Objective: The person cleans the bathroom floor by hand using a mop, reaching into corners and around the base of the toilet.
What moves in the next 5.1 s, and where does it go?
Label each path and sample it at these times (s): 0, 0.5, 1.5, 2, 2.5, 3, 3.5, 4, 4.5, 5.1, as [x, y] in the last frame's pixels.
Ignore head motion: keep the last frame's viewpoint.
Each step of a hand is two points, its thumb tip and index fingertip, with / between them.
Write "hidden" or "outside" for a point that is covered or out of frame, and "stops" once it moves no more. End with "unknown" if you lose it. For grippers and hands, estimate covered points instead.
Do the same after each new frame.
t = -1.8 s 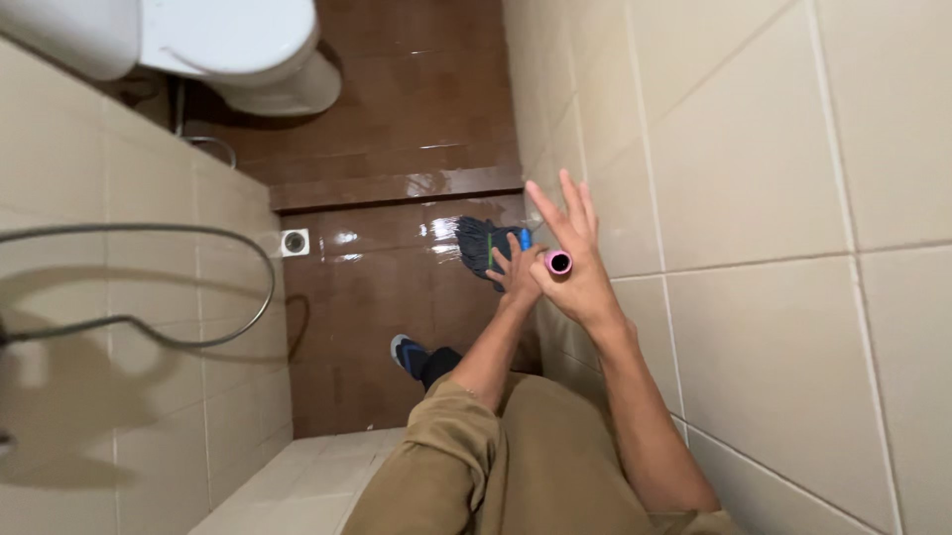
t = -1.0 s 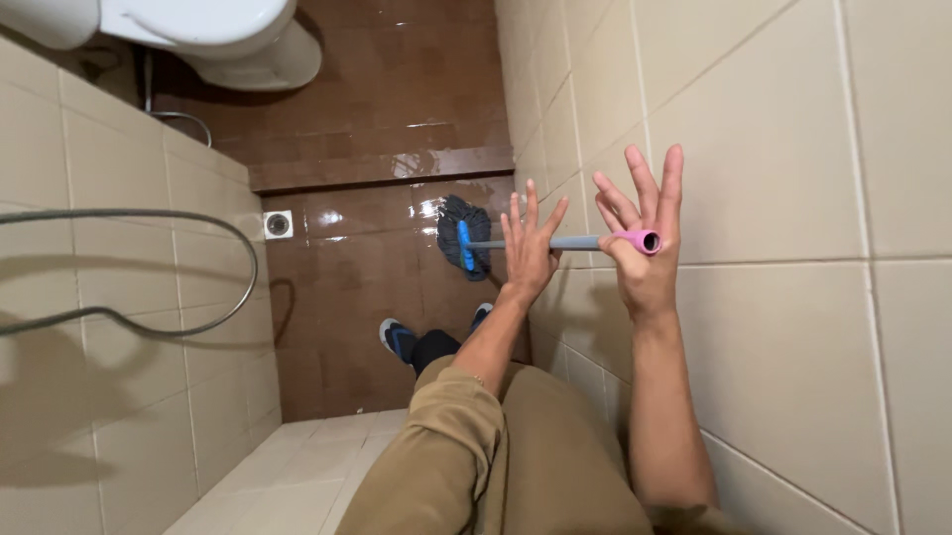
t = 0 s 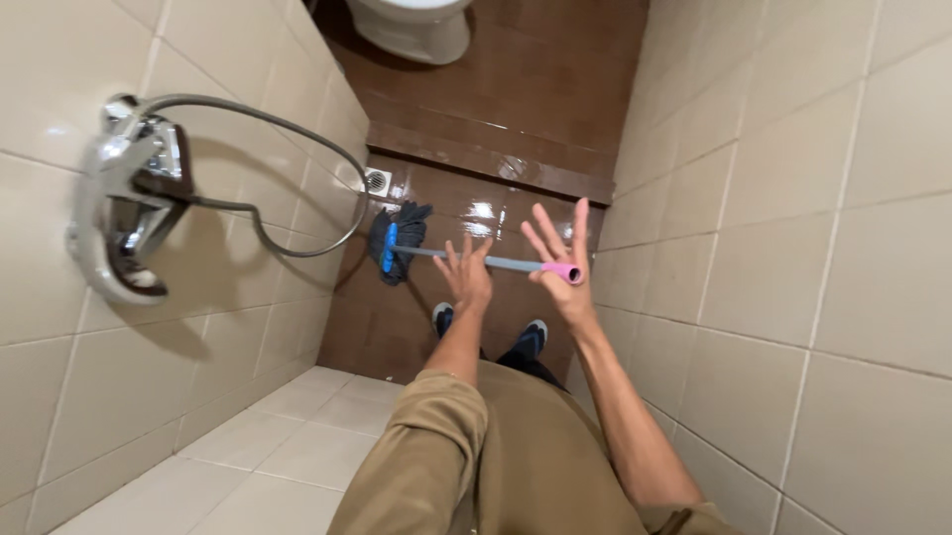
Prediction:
string mop with blue head and pink-tipped grey handle: [393, 248] [335, 254] [401, 275] [495, 275] [628, 288] [656, 288] [634, 280] [547, 276] [457, 276] [362, 270]
left hand: [473, 270]/[488, 237] [429, 258]/[439, 232] [505, 262]/[502, 233] [588, 264]/[589, 242] [675, 286]/[680, 275] [690, 293]/[694, 276] [675, 286]/[686, 283] [609, 278]/[624, 253] [535, 274]/[544, 241] [454, 258]/[462, 238]
right hand: [538, 278]/[587, 200] [465, 261]/[495, 177] [558, 268]/[571, 183] [684, 280]/[712, 191] [785, 315]/[838, 234] [779, 300]/[815, 256] [775, 301]/[782, 271] [719, 285]/[758, 218] [617, 270]/[648, 200] [495, 246]/[510, 180]

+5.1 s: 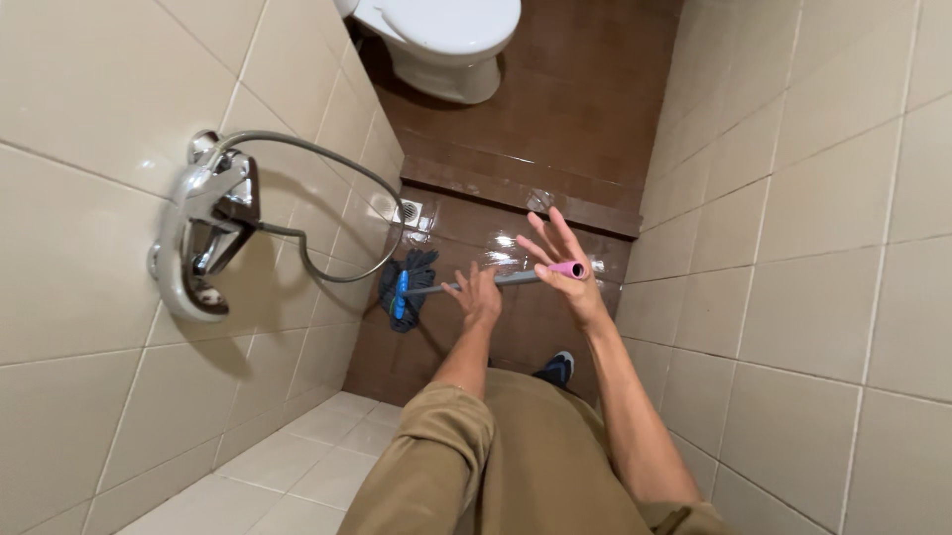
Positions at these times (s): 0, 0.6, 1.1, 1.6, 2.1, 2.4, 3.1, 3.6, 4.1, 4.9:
string mop with blue head and pink-tipped grey handle: [403, 293] [382, 298] [392, 304] [430, 321] [516, 313] [607, 316] [696, 310] [678, 309] [624, 304] [445, 282]
left hand: [488, 284]/[495, 266] [475, 275]/[475, 259] [484, 288]/[482, 268] [522, 291]/[513, 273] [614, 279]/[612, 275] [680, 294]/[678, 284] [752, 323]/[736, 308] [717, 319]/[729, 289] [677, 306]/[687, 287] [510, 282]/[511, 251]
right hand: [537, 272]/[551, 209] [491, 258]/[505, 194] [510, 279]/[514, 220] [575, 282]/[580, 216] [714, 284]/[736, 214] [795, 288]/[832, 226] [817, 329]/[833, 278] [812, 317]/[820, 266] [791, 311]/[798, 259] [571, 270]/[584, 203]

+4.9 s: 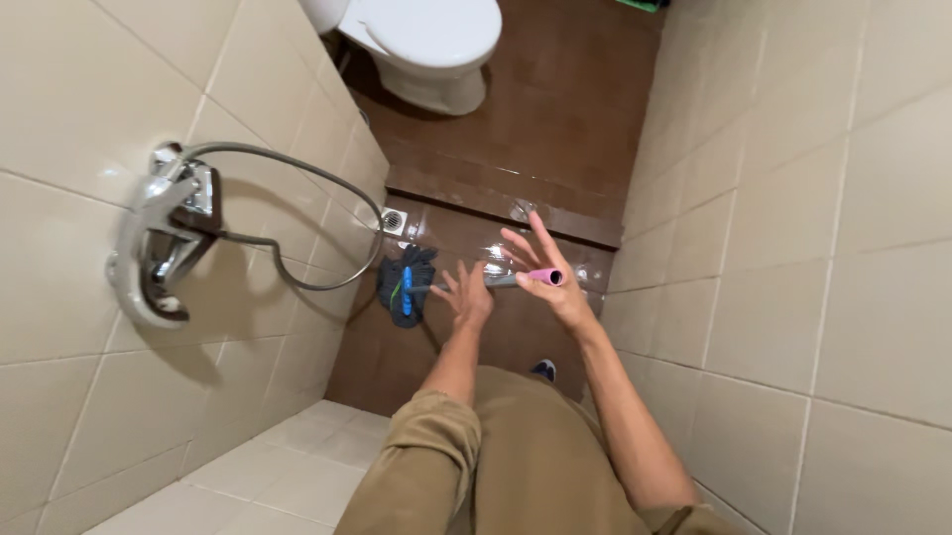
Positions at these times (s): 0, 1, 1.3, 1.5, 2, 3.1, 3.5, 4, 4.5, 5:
string mop with blue head and pink-tipped grey handle: [408, 290] [339, 287] [344, 290] [351, 296] [393, 306] [621, 298] [664, 303] [645, 295] [568, 295] [463, 293]
left hand: [479, 291]/[481, 260] [427, 271]/[419, 253] [434, 273]/[426, 256] [445, 276]/[437, 263] [493, 282]/[483, 267] [675, 312]/[666, 295] [706, 334]/[699, 314] [690, 325]/[700, 316] [644, 310]/[657, 299] [549, 289]/[558, 276]
right hand: [517, 279]/[534, 214] [390, 257]/[390, 199] [404, 262]/[404, 206] [427, 273]/[427, 216] [508, 279]/[512, 215] [731, 325]/[759, 269] [765, 332]/[787, 290] [772, 320]/[798, 290] [733, 304]/[754, 266] [600, 280]/[605, 239]

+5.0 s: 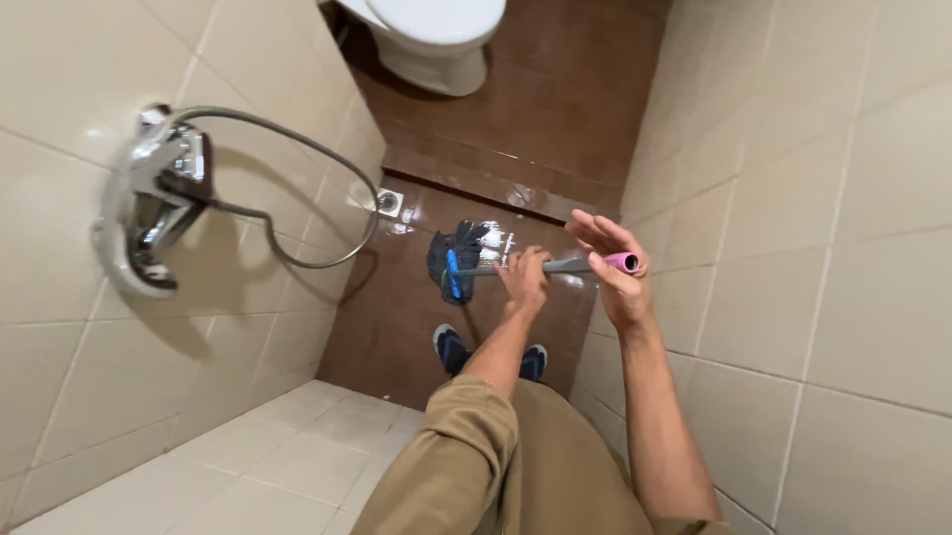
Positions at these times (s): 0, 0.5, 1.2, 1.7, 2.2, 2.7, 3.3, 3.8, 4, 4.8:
string mop with blue head and pink-tipped grey handle: [454, 273] [358, 281] [326, 287] [328, 292] [347, 303] [405, 301] [492, 295] [616, 311] [644, 317] [652, 322]
left hand: [541, 272]/[550, 260] [466, 257]/[472, 254] [433, 256]/[436, 246] [433, 264]/[431, 254] [442, 282]/[427, 249] [499, 290]/[470, 243] [576, 289]/[550, 263] [664, 332]/[641, 281] [710, 343]/[676, 292] [697, 344]/[702, 323]
right hand: [592, 261]/[598, 220] [479, 239]/[479, 196] [423, 231]/[423, 183] [414, 246]/[414, 193] [443, 273]/[447, 215] [544, 269]/[551, 220] [648, 308]/[669, 243] [717, 338]/[739, 280] [732, 345]/[749, 295] [766, 342]/[775, 309]

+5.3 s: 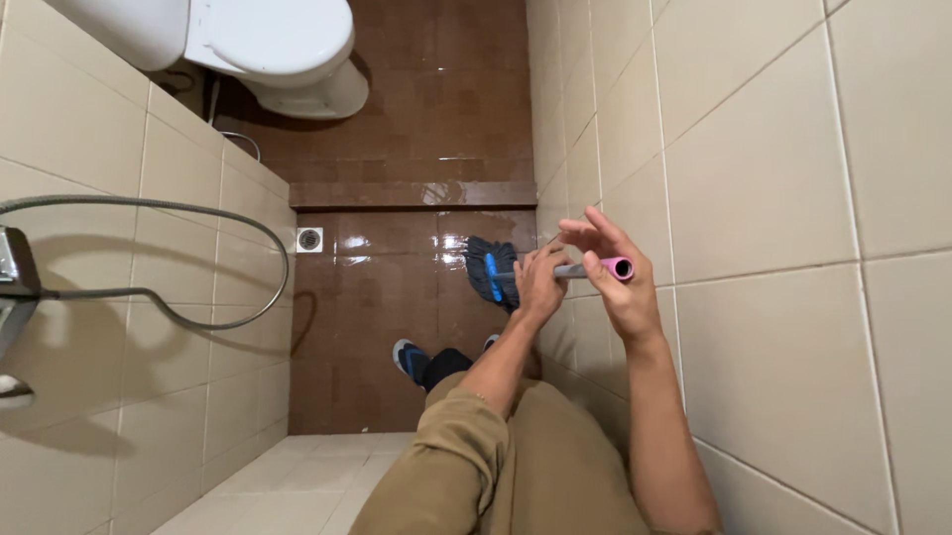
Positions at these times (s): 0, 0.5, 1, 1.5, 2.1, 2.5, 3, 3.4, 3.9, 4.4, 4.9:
string mop with blue head and pink-tipped grey handle: [494, 276] [426, 291] [312, 319] [233, 335] [204, 352] [218, 350] [270, 342] [329, 324] [441, 294] [503, 276] [514, 280]
left hand: [561, 276]/[571, 267] [523, 280]/[532, 269] [414, 284]/[418, 269] [357, 297]/[359, 282] [307, 289]/[304, 279] [324, 291]/[322, 281] [380, 281]/[374, 269] [439, 272]/[432, 252] [518, 270]/[510, 247] [575, 274]/[560, 254] [585, 280]/[577, 265]
right hand: [584, 258]/[589, 212] [550, 260]/[557, 193] [393, 253]/[402, 191] [312, 270]/[317, 221] [211, 281]/[199, 235] [252, 279]/[242, 238] [337, 251]/[325, 205] [427, 239]/[424, 181] [510, 244]/[514, 185] [553, 254]/[556, 205] [572, 254]/[574, 213]

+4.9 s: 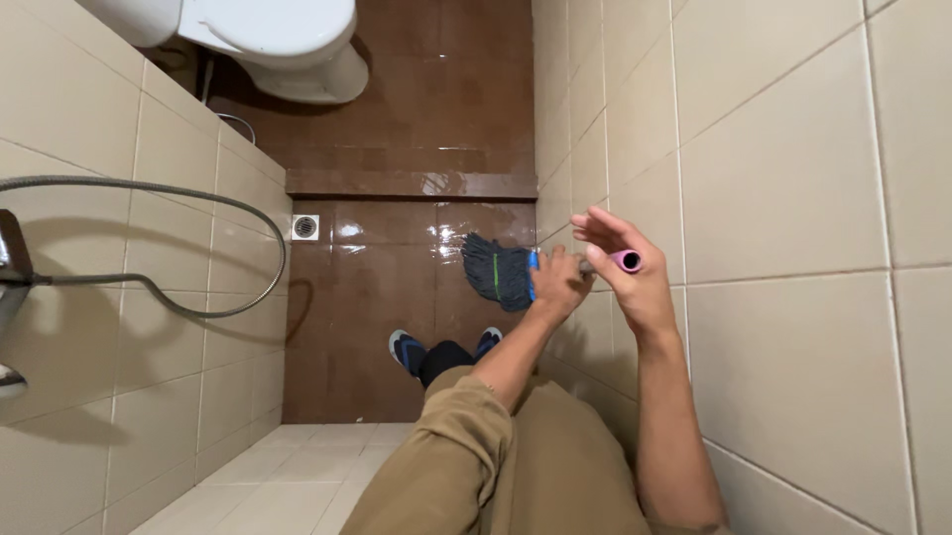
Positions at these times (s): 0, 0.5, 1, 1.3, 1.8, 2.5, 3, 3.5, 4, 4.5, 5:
string mop with blue head and pink-tipped grey handle: [524, 275] [500, 276] [428, 295] [373, 308] [283, 335] [213, 352] [234, 351] [294, 348] [374, 314] [511, 295] [544, 295]
left hand: [593, 277]/[585, 261] [584, 275]/[590, 261] [527, 280]/[534, 262] [481, 278]/[485, 255] [401, 292]/[403, 280] [342, 300]/[339, 290] [361, 304]/[349, 289] [419, 294]/[407, 277] [490, 275]/[484, 256] [575, 284]/[573, 263] [597, 293]/[599, 273]
right hand: [588, 253]/[591, 211] [615, 260]/[618, 213] [561, 257]/[557, 211] [490, 255]/[488, 201] [369, 275]/[366, 224] [291, 289]/[285, 249] [318, 301]/[313, 261] [411, 263]/[400, 225] [514, 255]/[510, 201] [584, 269]/[591, 211] [616, 283]/[617, 244]

